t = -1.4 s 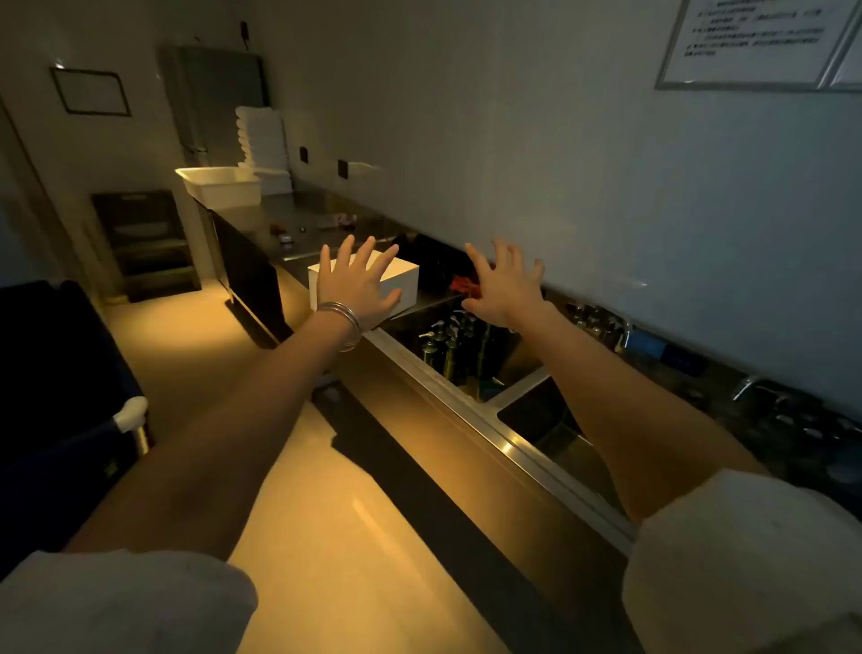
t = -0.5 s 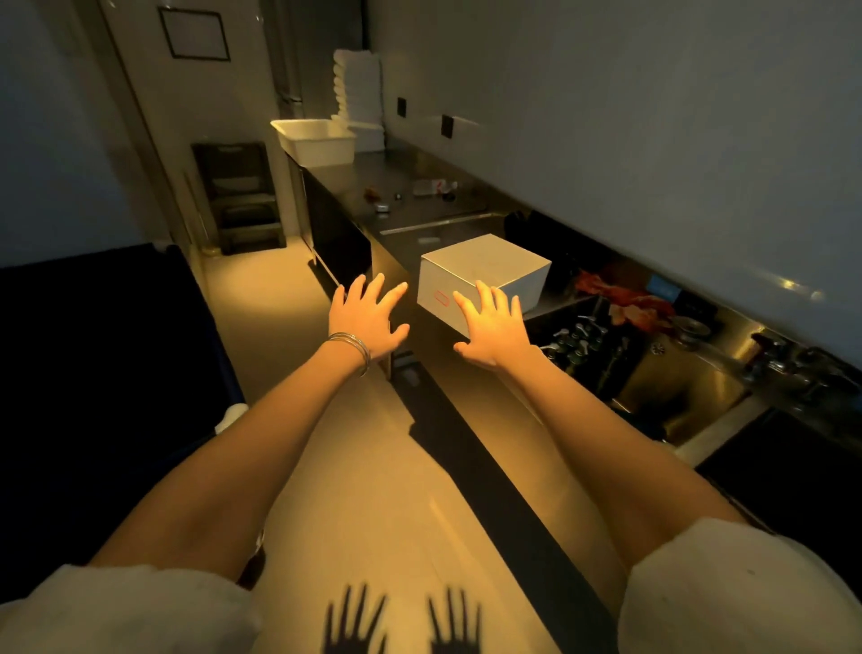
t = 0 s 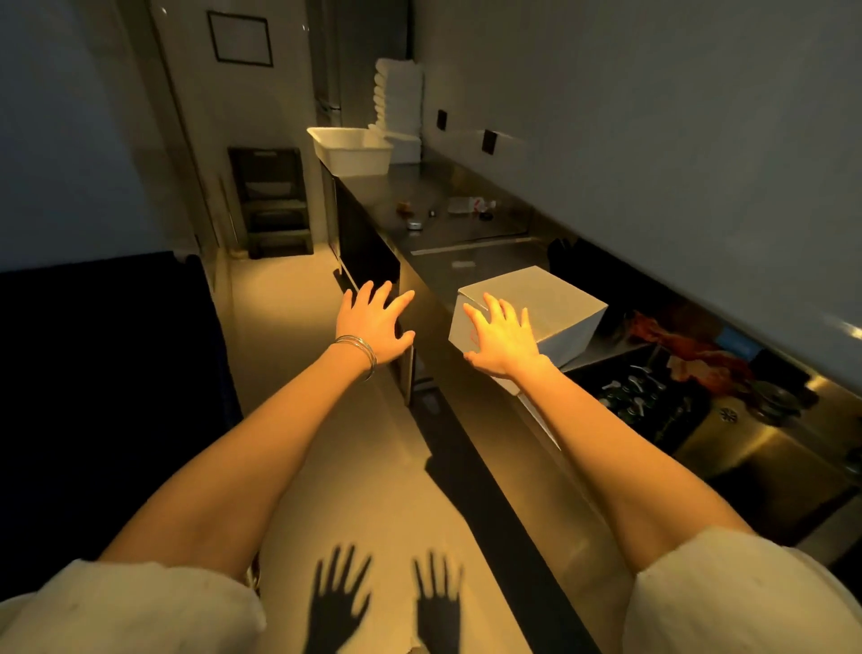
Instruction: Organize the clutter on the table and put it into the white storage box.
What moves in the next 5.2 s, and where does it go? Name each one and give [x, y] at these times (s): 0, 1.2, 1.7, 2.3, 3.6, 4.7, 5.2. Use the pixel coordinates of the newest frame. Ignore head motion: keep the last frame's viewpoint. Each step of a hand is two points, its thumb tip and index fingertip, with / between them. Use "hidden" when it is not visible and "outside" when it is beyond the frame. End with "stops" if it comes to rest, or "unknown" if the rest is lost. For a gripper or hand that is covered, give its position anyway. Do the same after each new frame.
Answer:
silver earbud case: [414, 225] [414, 225] [414, 225] [414, 225] [410, 224] [467, 250] [485, 258]
left hand: [414, 326]/[409, 285] [411, 218]/[412, 195] [409, 220]/[412, 201] [406, 209]/[411, 195] [402, 212]/[414, 206] [450, 237]/[468, 230] [467, 247]/[485, 241]
right hand: [463, 350]/[466, 300] [439, 234]/[442, 207] [436, 237]/[440, 215] [430, 223]/[437, 205] [403, 226]/[414, 218] [465, 250]/[475, 249] [482, 261]/[491, 258]

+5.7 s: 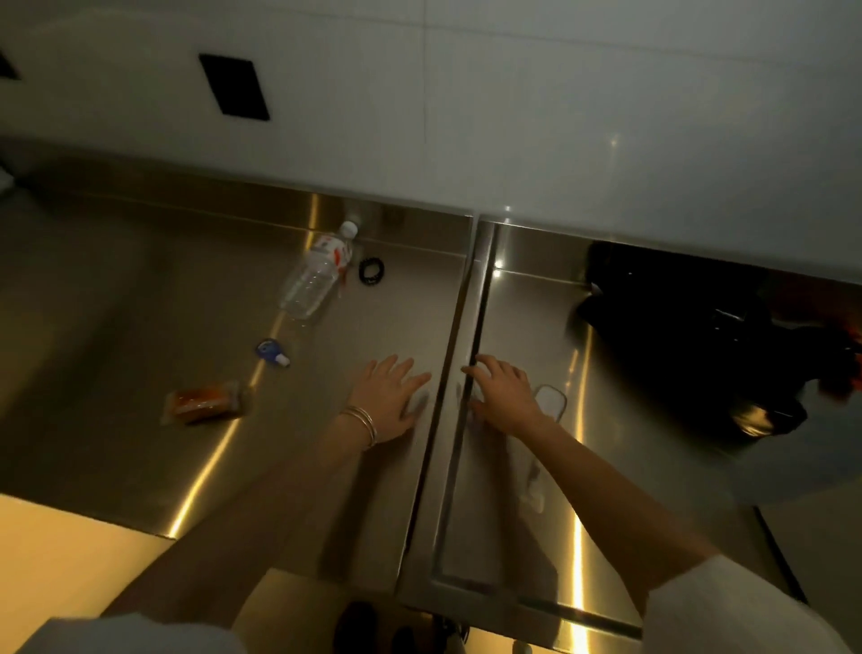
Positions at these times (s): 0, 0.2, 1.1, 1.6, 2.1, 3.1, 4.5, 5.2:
orange snack packet: [203, 402] [203, 402] [223, 373] [357, 365] [518, 428] [509, 431] stops
blue correction tape: [271, 352] [271, 352] [277, 354] [421, 373] [596, 452] hidden [590, 462] [590, 462]
clear plastic water bottle: [319, 271] [319, 271] [319, 271] [319, 271] [319, 271] [319, 271] [428, 286] [563, 355]
black spiral hair tie: [370, 271] [370, 271] [370, 271] [370, 271] [370, 271] [370, 271] [468, 316] [608, 412]
left hand: [421, 404]/[429, 366] [333, 412]/[345, 370] [197, 393]/[216, 365] [331, 379]/[353, 351] [504, 432]/[529, 403] [358, 331]/[362, 296] [402, 319]/[423, 283] [552, 386]/[567, 346]
right hand: [470, 399]/[463, 363] [410, 385]/[400, 351] [273, 356]/[268, 337] [412, 375]/[422, 357] [586, 454]/[602, 433] [417, 339]/[416, 299] [464, 322]/[461, 312] [618, 417]/[611, 400]

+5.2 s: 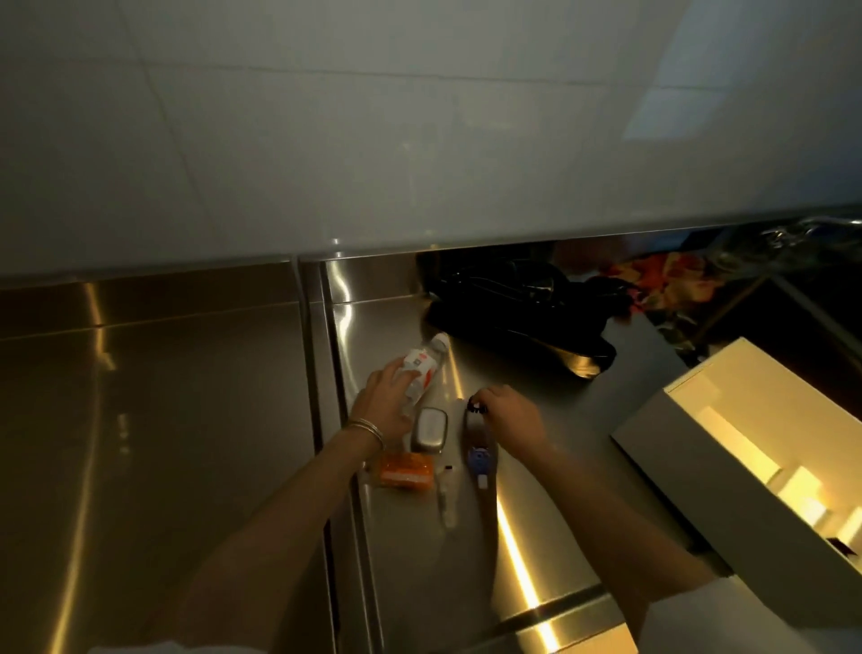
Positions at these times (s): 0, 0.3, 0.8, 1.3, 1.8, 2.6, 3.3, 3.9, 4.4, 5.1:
clear plastic water bottle: [419, 372] [422, 367] [400, 394] stops
left hand: [419, 410]/[419, 365] [431, 414]/[441, 367] [567, 466]/[603, 433] [725, 491]/[776, 459] [713, 456]/[737, 447] [594, 447]/[612, 423] [89, 584]/[65, 558] [126, 543]/[113, 515] [175, 555]/[167, 511] [404, 497]/[411, 456]
right hand: [484, 411]/[474, 397] [492, 424]/[481, 400] [648, 499]/[651, 463] [808, 558]/[818, 520] [807, 531]/[803, 499] [693, 490]/[694, 465] [193, 556]/[177, 531] [186, 532]/[198, 503] [250, 531]/[251, 482] [462, 502]/[461, 458]

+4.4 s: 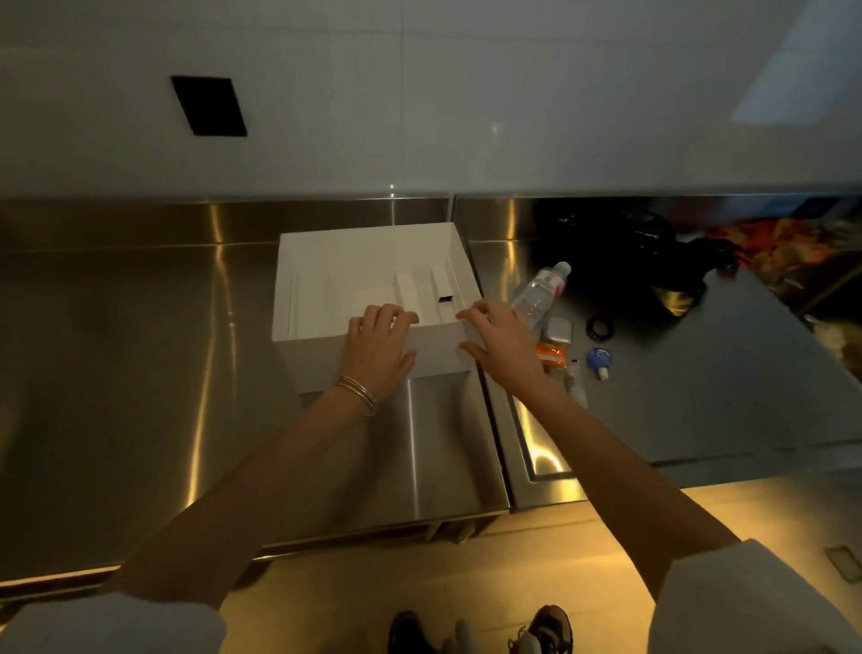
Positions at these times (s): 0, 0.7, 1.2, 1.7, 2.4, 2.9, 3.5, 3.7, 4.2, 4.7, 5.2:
orange snack packet: [550, 356] [550, 356] [552, 350] [493, 265] [383, 313] [403, 326] stops
small clear plastic packet: [576, 382] [576, 382] [576, 382] [576, 382] [576, 382] [576, 382] [576, 382] [573, 390] [551, 377] [473, 263] [450, 306]
left hand: [411, 356]/[409, 325] [548, 361]/[553, 333] [550, 355]/[548, 331] [494, 280]/[490, 249] [386, 312]/[382, 288] [422, 342]/[407, 326] [437, 353]/[441, 319] [455, 352]/[456, 317] [432, 352]/[434, 327] [442, 351]/[431, 329] [444, 356]/[434, 331]
right hand: [461, 346]/[461, 314] [595, 367]/[593, 337] [586, 348]/[577, 317] [519, 271]/[508, 241] [430, 334]/[423, 325] [457, 325]/[452, 314] [577, 398]/[560, 369] [577, 402]/[562, 378] [560, 390]/[559, 381] [495, 284]/[494, 271] [456, 301]/[447, 288]

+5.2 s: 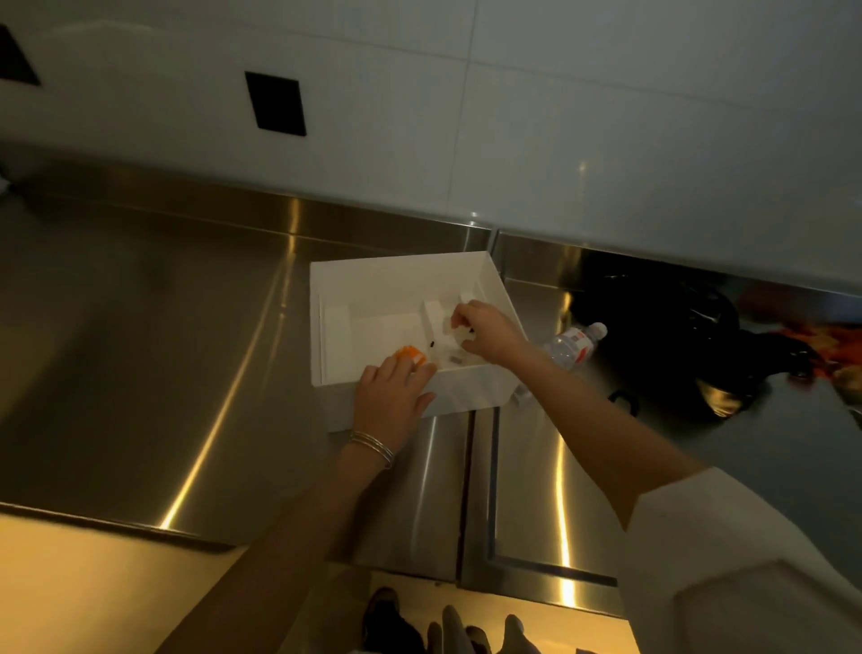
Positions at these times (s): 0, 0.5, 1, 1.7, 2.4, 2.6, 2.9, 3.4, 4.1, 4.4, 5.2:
silver earbud case: [566, 400] [566, 400] [566, 400] [566, 400] [566, 400] [566, 400] [567, 400] [555, 398] [421, 322] [420, 335] [404, 344]
blue correction tape: [606, 444] [606, 444] [597, 452] [478, 331] [456, 339] [461, 347] stops
small clear plastic packet: [451, 348] [444, 364] stops
left hand: [429, 400]/[425, 371] [428, 393]/[418, 372] [431, 392]/[417, 371] [423, 395]/[413, 372] [415, 397]/[412, 370] [415, 400]/[407, 373] [413, 391]/[405, 373] [409, 390]/[404, 372] [404, 396]/[401, 378] [413, 389]/[411, 379] [422, 388]/[415, 374]
right hand: [461, 343]/[455, 327] [571, 409]/[574, 373] [597, 464]/[590, 445] [474, 338]/[466, 324] [470, 335]/[463, 318] [539, 321]/[533, 303] [575, 411]/[575, 382] [553, 413]/[547, 385] [422, 343]/[403, 313] [419, 353]/[406, 319] [612, 422]/[609, 388]

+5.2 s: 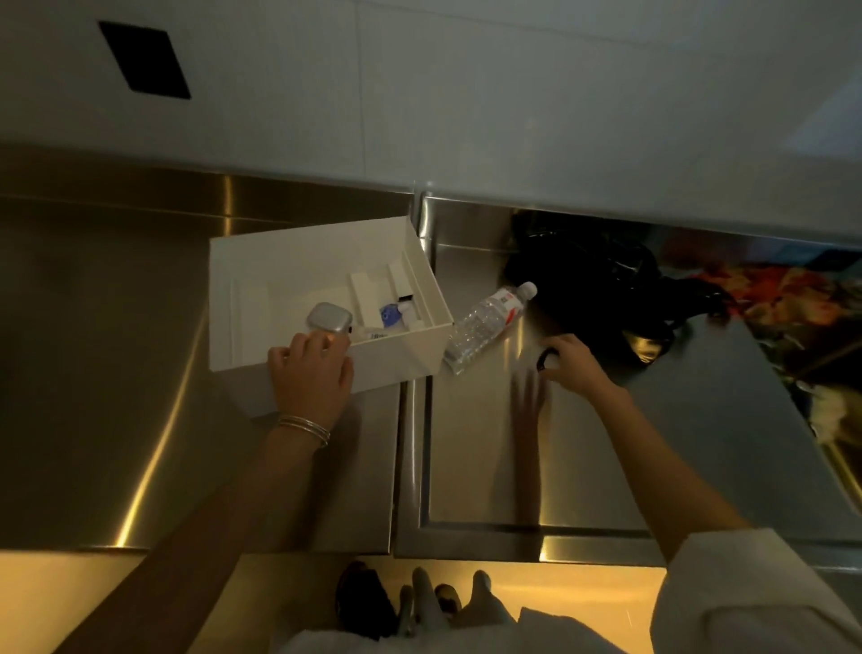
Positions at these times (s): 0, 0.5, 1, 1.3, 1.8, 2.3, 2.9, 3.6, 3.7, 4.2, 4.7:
clear plastic water bottle: [488, 325] [488, 325] [488, 325] [488, 325] [488, 325] [488, 325] [489, 324] [495, 334] [492, 335] [459, 240] [307, 286]
black spiral hair tie: [548, 360] [538, 379] [538, 342] [472, 269] [357, 285] [358, 315] stops
left hand: [343, 364]/[334, 351] [347, 363]/[340, 349] [359, 363]/[351, 352] [357, 365]/[350, 353] [337, 370]/[331, 357] [333, 366]/[328, 357] [332, 365]/[321, 359] [334, 364]/[319, 359] [332, 365]/[319, 360] [329, 364]/[322, 357] [324, 369]/[323, 357]
right hand: [542, 379]/[540, 347] [542, 393]/[530, 366] [545, 357]/[546, 348] [480, 287]/[475, 275] [366, 289]/[354, 285] [407, 261]/[398, 258] [468, 328]/[462, 314] [485, 355]/[501, 317] [486, 349]/[502, 320] [468, 276]/[484, 227] [342, 309]/[327, 261]

